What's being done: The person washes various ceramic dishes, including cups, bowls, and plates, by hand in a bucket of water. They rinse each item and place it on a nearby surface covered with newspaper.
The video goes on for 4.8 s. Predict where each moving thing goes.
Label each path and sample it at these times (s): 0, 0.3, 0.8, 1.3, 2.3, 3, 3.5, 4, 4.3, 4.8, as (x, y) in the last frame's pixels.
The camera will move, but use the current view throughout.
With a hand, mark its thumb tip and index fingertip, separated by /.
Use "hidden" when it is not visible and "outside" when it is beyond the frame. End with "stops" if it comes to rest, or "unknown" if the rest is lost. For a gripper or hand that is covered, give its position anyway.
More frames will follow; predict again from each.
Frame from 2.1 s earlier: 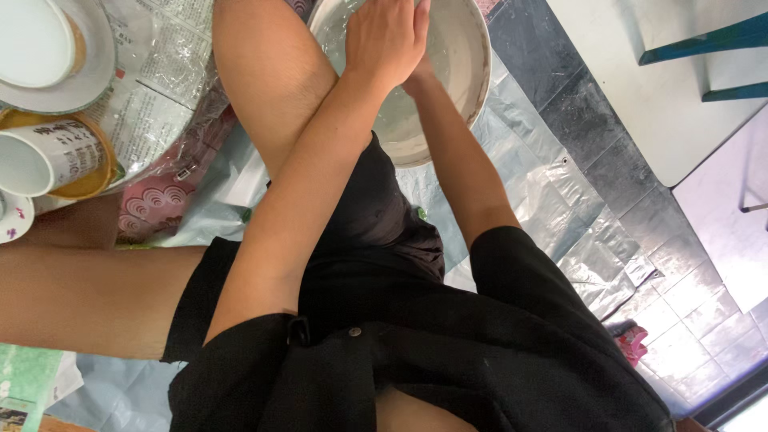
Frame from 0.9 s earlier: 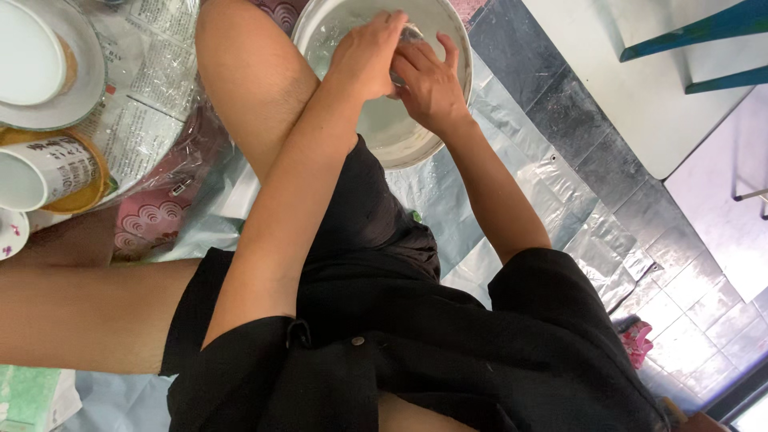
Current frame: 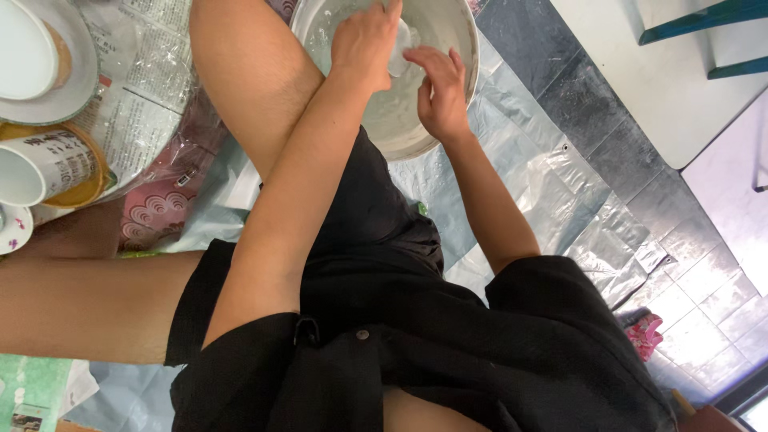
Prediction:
small brown cup with white interior: (400, 46) (392, 63) hidden hidden outside outside outside stops
left hand: (381, 78)/(392, 4) (373, 77)/(389, 21) (380, 32)/(390, 6) (390, 42)/outside (151, 249)/(56, 244) (217, 203)/(167, 177) (210, 198)/(161, 166) (204, 196)/(150, 163) (221, 193)/(177, 159) (203, 210)/(135, 186)
right hand: (431, 85)/(408, 57) (434, 92)/(418, 73) (431, 79)/(421, 66) (418, 75)/(425, 41) outside unknown

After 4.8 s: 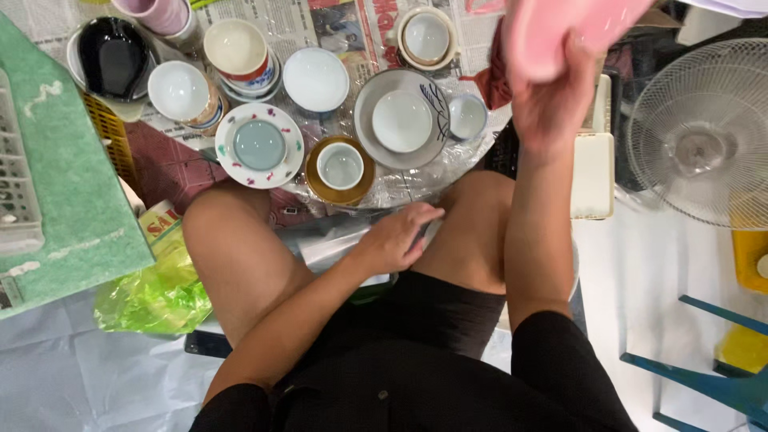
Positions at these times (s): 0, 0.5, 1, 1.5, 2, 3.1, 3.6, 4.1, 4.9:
pink shallow dish: (566, 29) (498, 194) (573, 254) (494, 226) (470, 218) (500, 226) (500, 233) (463, 241) (500, 230)
left hand: (423, 244)/(438, 214) (412, 240)/(427, 205) (402, 214)/(413, 182) (396, 211)/(407, 182) (404, 216)/(416, 193) (406, 215)/(419, 193) stops
right hand: (580, 44)/(562, 22) (507, 230)/(517, 200) (568, 275)/(572, 267) (502, 230)/(501, 227) (479, 223)/(484, 225) (510, 226)/(493, 216) (505, 231)/(512, 231) (469, 236)/(476, 236) (517, 234)/(507, 234)

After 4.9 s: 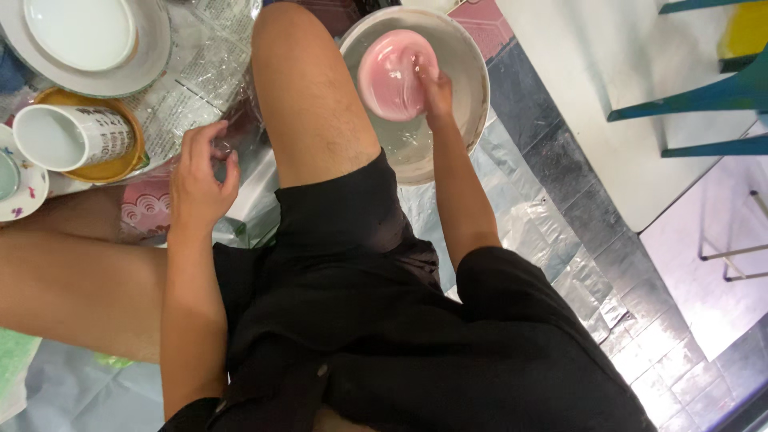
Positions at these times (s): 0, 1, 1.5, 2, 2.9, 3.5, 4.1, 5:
pink shallow dish: (397, 74) (393, 79) (389, 78) (418, 56) (408, 84) hidden hidden (420, 71)
left hand: (232, 159)/(221, 126) (238, 155)/(210, 112) (237, 154)/(207, 111) (229, 159)/(195, 114) (346, 113)/(348, 74) (426, 42)/outside (420, 43)/outside (426, 46)/(426, 11)
right hand: (419, 63)/(416, 70) (406, 69)/(413, 69) (407, 67)/(404, 74) (444, 51)/(430, 55) (437, 78)/(422, 78) (397, 66)/(391, 83) (379, 84)/(372, 85) (444, 62)/(427, 62)

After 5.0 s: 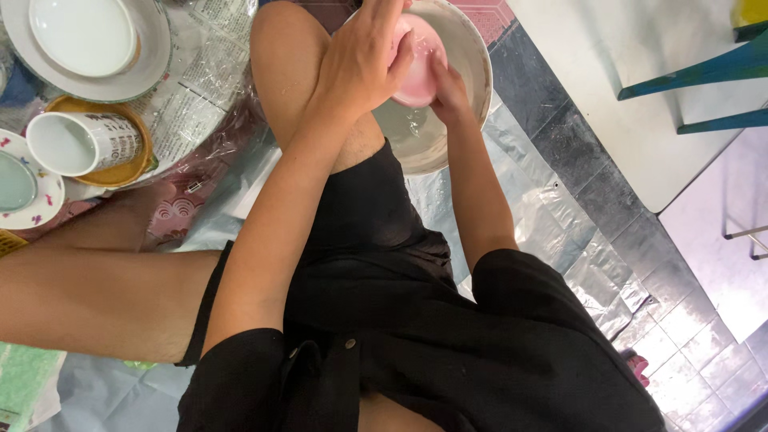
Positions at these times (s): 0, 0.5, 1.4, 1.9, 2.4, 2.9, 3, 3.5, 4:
pink shallow dish: (415, 62) (416, 59) (425, 78) (425, 78) (431, 78) (426, 66) (414, 88) (431, 89) (445, 84)
left hand: (411, 35)/outside (412, 34)/(406, 5) (416, 33)/outside (418, 41)/(421, 2) (434, 34)/outside (437, 27)/outside (443, 30)/outside (453, 25)/outside (453, 48)/(452, 12)
right hand: (439, 51)/(422, 52) (419, 74)/(406, 73) (441, 70)/(448, 62) (445, 74)/(453, 67) (453, 75)/(451, 67) (443, 61)/(450, 52) (426, 76)/(435, 63) (451, 85)/(459, 73) (468, 89)/(485, 78)

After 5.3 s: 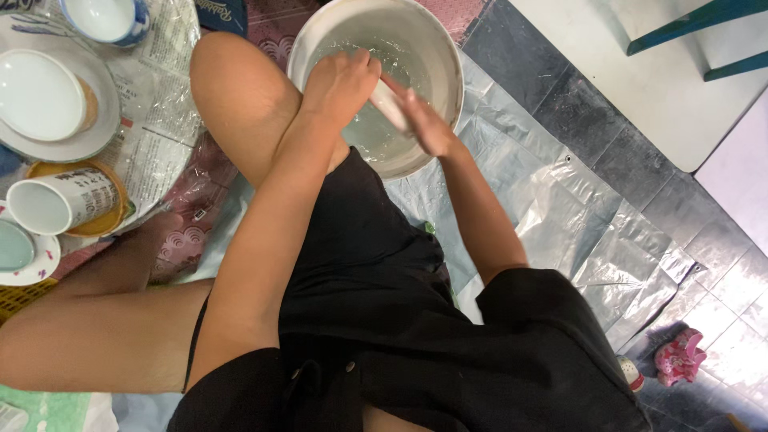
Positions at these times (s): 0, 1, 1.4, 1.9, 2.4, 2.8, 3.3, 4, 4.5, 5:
pink shallow dish: (389, 101) (389, 83) (382, 87) (383, 57) (397, 29) outside outside outside outside outside
left hand: (356, 78)/(361, 74) (375, 73)/(371, 34) (217, 151)/(171, 113) (162, 224)/(115, 218) (167, 226)/(111, 214) (196, 227)/(142, 207) (178, 241)/(117, 226) (147, 225)/(104, 205) (170, 234)/(129, 213) (147, 216)/(115, 186)
right hand: (428, 81)/(405, 58) (420, 88)/(416, 70) (404, 94)/(406, 82) (413, 72)/(428, 47) (431, 37)/(434, 23) outside outside outside outside outside

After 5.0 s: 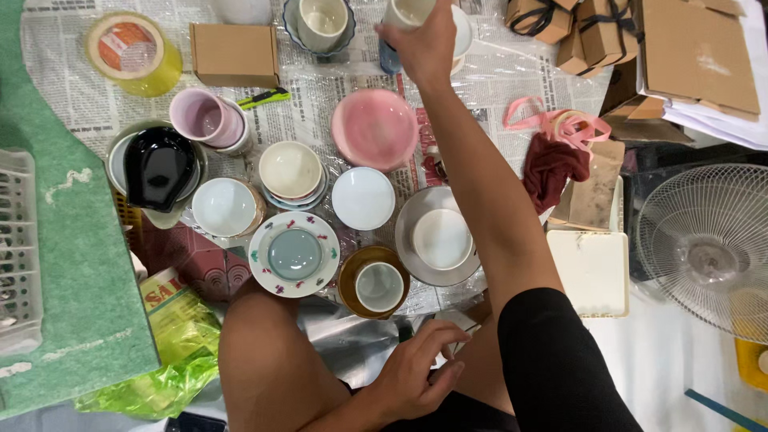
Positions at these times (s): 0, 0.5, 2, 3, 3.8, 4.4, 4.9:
tall cream ceramic cup: (408, 13) (464, 50) hidden (501, 305) (467, 293) (492, 302) (496, 312)
left hand: (459, 371)/(464, 339) (449, 356)/(455, 326) (432, 348)/(455, 333) (425, 345)/(446, 330) (424, 342)/(443, 326) (423, 341)/(444, 325) (430, 339)/(451, 320)
right hand: (376, 27)/outside (437, 88)/(483, 28) (444, 325)/(458, 316) (521, 310)/(502, 289) (457, 300)/(464, 289) (479, 306)/(499, 291) (518, 307)/(487, 296)

